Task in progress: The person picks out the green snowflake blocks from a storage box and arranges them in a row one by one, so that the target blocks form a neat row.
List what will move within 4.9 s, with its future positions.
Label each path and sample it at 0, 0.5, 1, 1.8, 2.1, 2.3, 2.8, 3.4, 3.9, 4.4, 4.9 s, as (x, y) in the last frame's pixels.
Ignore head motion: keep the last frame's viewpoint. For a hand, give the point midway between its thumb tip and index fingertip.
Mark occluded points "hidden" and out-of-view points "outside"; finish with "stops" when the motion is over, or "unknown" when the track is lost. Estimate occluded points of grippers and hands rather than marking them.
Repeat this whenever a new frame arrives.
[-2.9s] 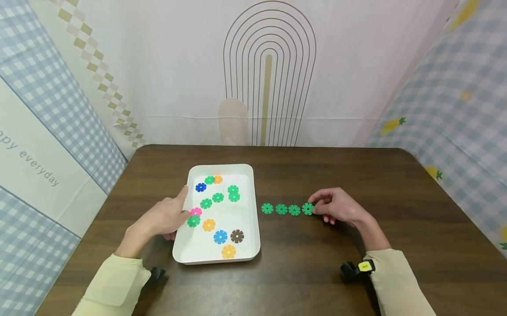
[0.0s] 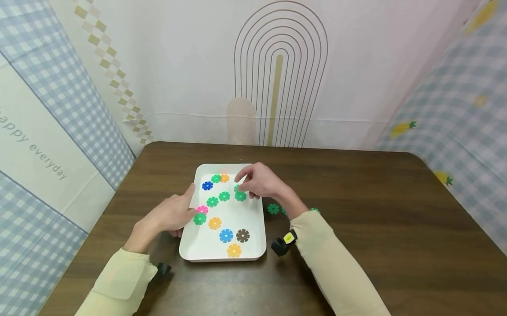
green snowflake block: (224, 196) (224, 196) (224, 196) (222, 198) (222, 199) (222, 199) (225, 195) (226, 193) (229, 194) (242, 190) (256, 192)
right hand: (239, 186) (226, 195) (225, 198) (226, 199) (225, 198) (225, 198) (225, 195) (231, 192) (235, 192) (248, 189) (261, 191)

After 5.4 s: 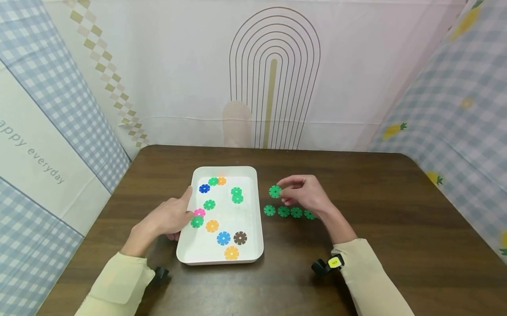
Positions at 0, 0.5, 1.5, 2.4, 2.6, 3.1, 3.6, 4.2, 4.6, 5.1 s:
green snowflake block: (275, 191) (293, 194) (320, 206) (324, 213) stops
right hand: (281, 189) (299, 193) (325, 203) (328, 209) (328, 210) (328, 211) (328, 210) (299, 187) (255, 184) (220, 193)

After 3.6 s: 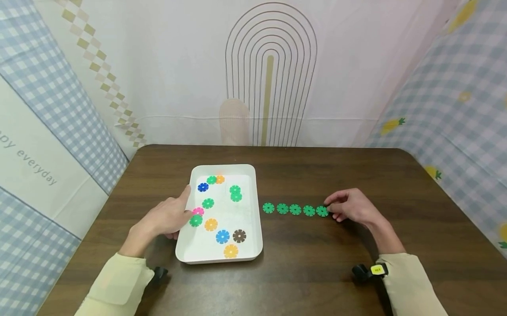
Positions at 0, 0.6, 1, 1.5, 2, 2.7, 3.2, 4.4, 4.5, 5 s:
green snowflake block: (208, 203) (208, 203) (208, 203) (208, 203) (208, 203) (207, 204) (207, 204) (214, 194) (216, 193) (237, 185)
right hand: (327, 206) (297, 185) (253, 182) (219, 192) (212, 199) (211, 203) (211, 204) (220, 192) (222, 190) (243, 184)

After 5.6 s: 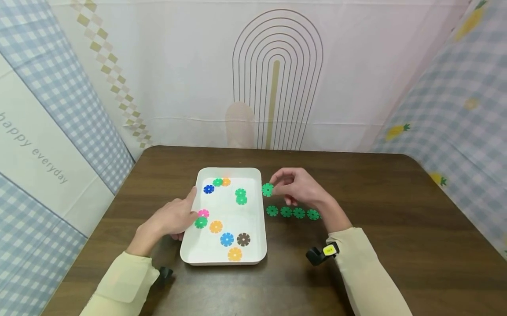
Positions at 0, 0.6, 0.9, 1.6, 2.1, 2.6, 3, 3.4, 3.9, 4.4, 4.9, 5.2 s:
green snowflake block: (268, 190) (296, 195) (308, 197) (320, 203) (330, 204) (338, 210) (339, 214) stops
right hand: (273, 189) (301, 194) (313, 197) (325, 202) (335, 202) (343, 208) (343, 211) (343, 211) (343, 209) (330, 196) (265, 191) (233, 198)

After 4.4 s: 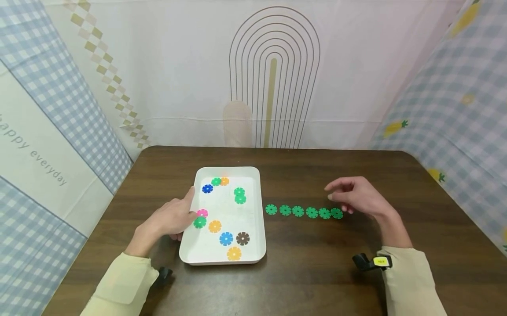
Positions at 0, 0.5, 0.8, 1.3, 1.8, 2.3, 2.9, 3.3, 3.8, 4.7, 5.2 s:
green snowflake block: (200, 222) (200, 222) (200, 222) (200, 222) (200, 222) (199, 224) (199, 228) (199, 230) (211, 218) (231, 201) (259, 194)
right hand: (328, 194) (264, 190) (232, 197) (207, 213) (203, 222) (203, 223) (203, 225) (205, 226) (217, 216) (238, 199) (266, 193)

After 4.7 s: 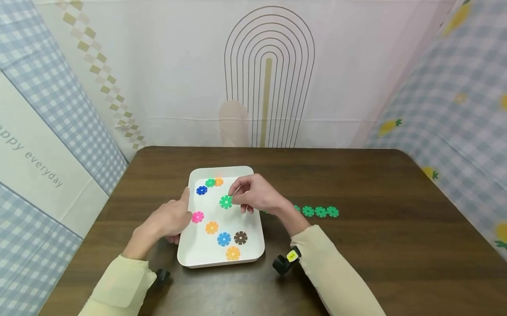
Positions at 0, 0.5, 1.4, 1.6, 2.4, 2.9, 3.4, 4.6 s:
green snowflake block: (226, 202) (254, 194) (305, 195) (311, 196) (344, 204) (346, 209) stops
right hand: (233, 200) (262, 193) (311, 194) (317, 194) (349, 203) (351, 206) (352, 201) (246, 187)

